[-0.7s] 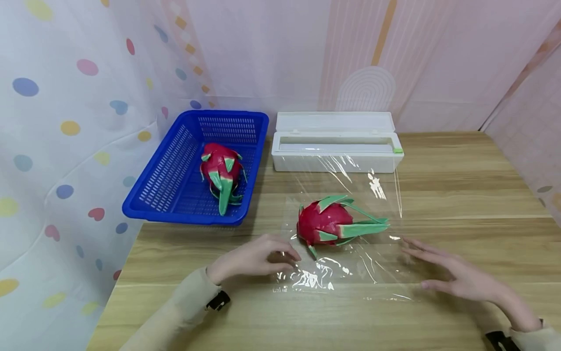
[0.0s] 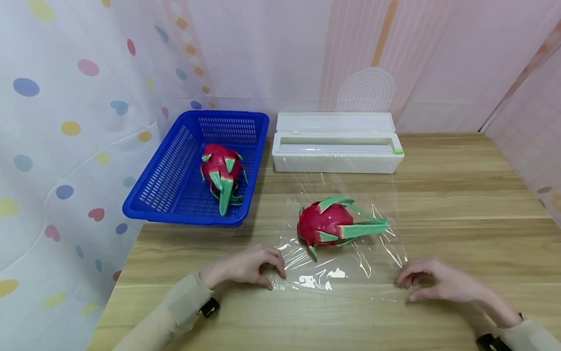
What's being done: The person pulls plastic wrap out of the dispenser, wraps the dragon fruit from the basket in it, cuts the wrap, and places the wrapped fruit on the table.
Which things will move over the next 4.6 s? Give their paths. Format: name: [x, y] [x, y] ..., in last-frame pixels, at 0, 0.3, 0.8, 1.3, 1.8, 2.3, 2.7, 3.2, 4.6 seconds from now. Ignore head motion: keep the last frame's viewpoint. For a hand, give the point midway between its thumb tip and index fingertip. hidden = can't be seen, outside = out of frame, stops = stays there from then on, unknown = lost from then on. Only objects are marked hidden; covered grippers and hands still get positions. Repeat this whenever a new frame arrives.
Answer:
clear plastic wrap sheet: [341, 236] [340, 235] [340, 230] [341, 217] [342, 212] [341, 209] stops
left hand: [267, 282] [267, 283] [267, 273] [267, 249] [273, 229] [281, 213] [286, 209] [287, 208] [298, 217]
right hand: [389, 291] [388, 298] [389, 282] [396, 243] [391, 221] [383, 209] [376, 206] [366, 206] [357, 221]

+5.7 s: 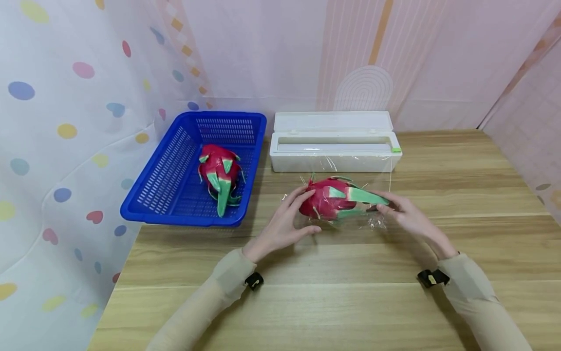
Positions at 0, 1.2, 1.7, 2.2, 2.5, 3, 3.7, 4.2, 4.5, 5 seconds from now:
red dragon fruit with green leaves: [337, 200] [340, 194] [340, 191] [339, 187] [337, 185] stops
clear plastic wrap sheet: [340, 194] [339, 190] [340, 187] [341, 184] [340, 182] stops
left hand: [304, 209] [311, 197] [312, 193] [310, 188] [308, 184] [306, 181] [313, 183] [313, 179] [313, 177] [312, 175]
right hand: [359, 197] [359, 189] [347, 198] [344, 189] [340, 184] unknown

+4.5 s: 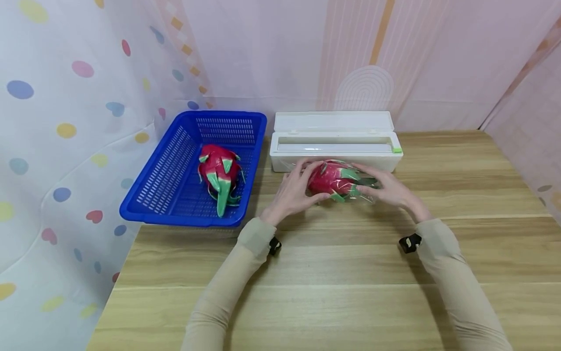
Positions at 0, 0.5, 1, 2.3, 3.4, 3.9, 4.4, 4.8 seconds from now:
left hand: [313, 178] [312, 175] [314, 170] [378, 152] [382, 156] stops
right hand: [341, 175] [355, 165] [380, 151] stops

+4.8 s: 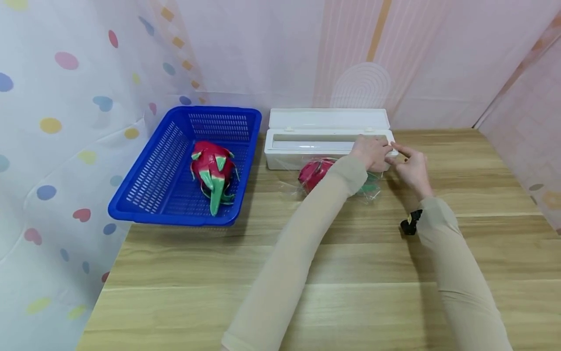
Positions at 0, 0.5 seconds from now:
left hand: [376, 155] [352, 150]

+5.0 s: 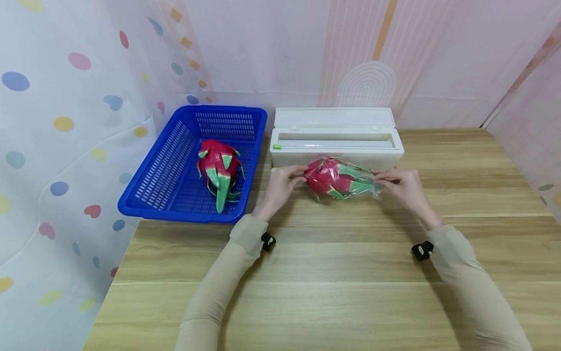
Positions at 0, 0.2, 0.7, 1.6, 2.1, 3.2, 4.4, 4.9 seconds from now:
left hand: [294, 173] [293, 173] [292, 171] [295, 182] [295, 179] [294, 181] [312, 177] [314, 178]
right hand: [361, 180] [362, 178] [365, 180] [367, 188] [367, 187] [362, 188] [356, 187] [346, 179]

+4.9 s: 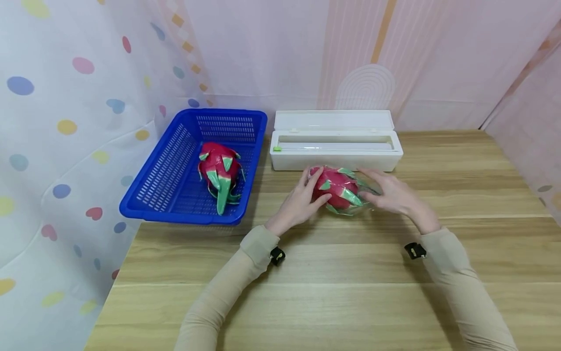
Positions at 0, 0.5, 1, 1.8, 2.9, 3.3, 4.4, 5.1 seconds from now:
red dragon fruit with green leaves: [338, 189] [339, 190] [337, 188] [345, 189] [441, 186] [473, 182] [486, 186] [486, 186]
clear plastic wrap sheet: [340, 189] [339, 190] [337, 188] [345, 189] [441, 186] [473, 182] [490, 191] [490, 191]
left hand: [314, 180] [311, 179] [308, 180] [253, 175] [254, 175] [254, 175] [272, 163] [279, 145]
right hand: [345, 181] [314, 189] [311, 190] [323, 190] [417, 175] [454, 168] [433, 145] [376, 145]

